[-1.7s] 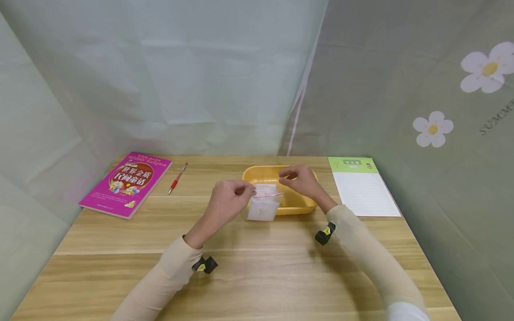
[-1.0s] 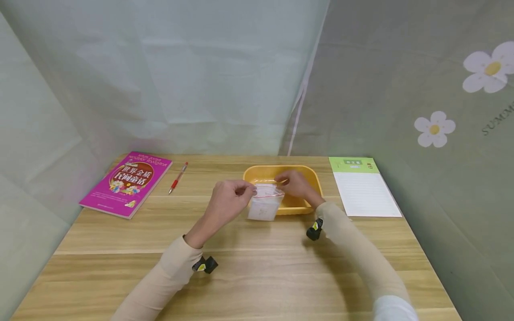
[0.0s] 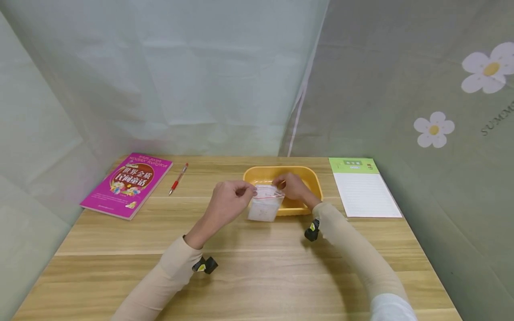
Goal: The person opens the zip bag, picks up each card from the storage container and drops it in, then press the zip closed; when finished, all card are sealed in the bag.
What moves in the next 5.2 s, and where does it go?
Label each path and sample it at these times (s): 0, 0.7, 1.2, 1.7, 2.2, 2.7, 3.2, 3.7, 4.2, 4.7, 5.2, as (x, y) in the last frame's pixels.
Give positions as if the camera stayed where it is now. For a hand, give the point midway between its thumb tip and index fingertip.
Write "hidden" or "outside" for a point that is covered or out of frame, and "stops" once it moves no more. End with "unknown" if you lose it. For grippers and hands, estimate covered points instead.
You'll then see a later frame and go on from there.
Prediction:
white card with small drawing: (267, 191) (268, 191) (270, 189) (273, 192) (276, 188) (277, 181) (277, 173) (279, 166) (277, 168) (276, 173) (272, 183)
right hand: (269, 188) (269, 187) (270, 186) (272, 184) (276, 179) (278, 171) (281, 163) (286, 156) (286, 159) (284, 164) (277, 171)

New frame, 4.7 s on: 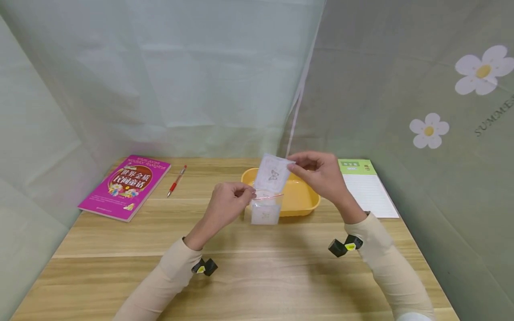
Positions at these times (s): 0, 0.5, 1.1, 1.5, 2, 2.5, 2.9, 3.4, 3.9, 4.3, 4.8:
white card with small drawing: (273, 174) (269, 183) (267, 195) (265, 201) hidden hidden hidden hidden hidden hidden hidden
right hand: (280, 165) (275, 172) (269, 182) (268, 187) (268, 186) (274, 176) (270, 176) (265, 181) (264, 185) stops

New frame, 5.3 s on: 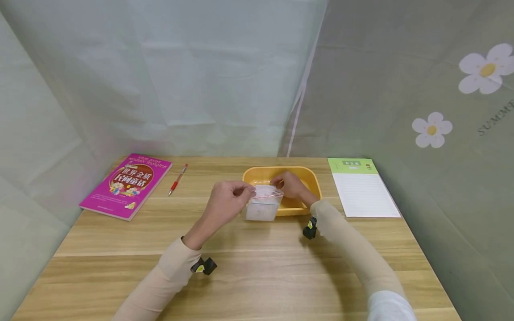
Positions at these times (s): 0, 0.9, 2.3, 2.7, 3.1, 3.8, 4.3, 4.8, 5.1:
white card with small drawing: (266, 191) (267, 190) (272, 181) (275, 177) (276, 172) (278, 165) (274, 170) (272, 176) (271, 181)
right hand: (267, 187) (267, 185) (273, 172) (276, 167) (278, 162) (284, 154) (281, 161) (279, 168) (277, 172)

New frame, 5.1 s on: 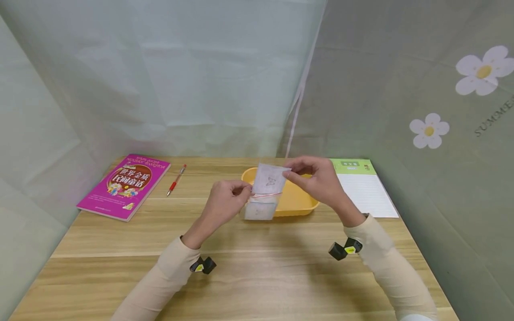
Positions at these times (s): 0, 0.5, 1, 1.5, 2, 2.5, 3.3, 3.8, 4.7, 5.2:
white card with small drawing: (269, 182) (266, 189) (267, 190) (268, 189) (264, 199) (262, 200) hidden hidden hidden hidden
right hand: (276, 173) (272, 178) (273, 180) (273, 179) (269, 186) (268, 190) (273, 177) (270, 178) (266, 184) (265, 186)

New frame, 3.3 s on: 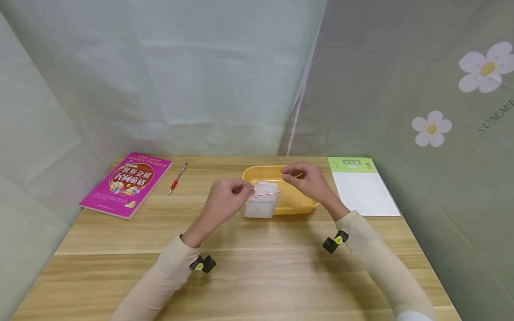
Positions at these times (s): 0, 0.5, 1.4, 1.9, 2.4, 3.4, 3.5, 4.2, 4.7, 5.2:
white card with small drawing: (266, 188) (266, 188) (266, 188) (266, 188) (266, 188) (268, 188) (268, 188) (271, 184) (272, 182) (274, 177)
right hand: (273, 176) (271, 177) (267, 183) (266, 185) (267, 186) (267, 186) (267, 186) (269, 180) (272, 176) (274, 170)

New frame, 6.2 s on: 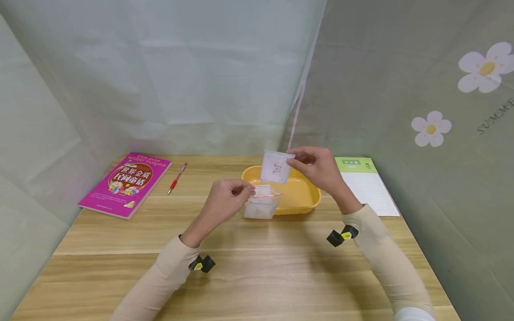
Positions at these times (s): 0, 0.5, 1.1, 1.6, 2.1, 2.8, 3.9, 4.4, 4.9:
white card with small drawing: (276, 168) (276, 164) (273, 169) (273, 174) (272, 178) (270, 183) (265, 194) (264, 198) (263, 199)
right hand: (279, 159) (282, 156) (280, 162) (280, 167) (279, 170) (275, 176) (271, 182) (269, 187) (267, 191)

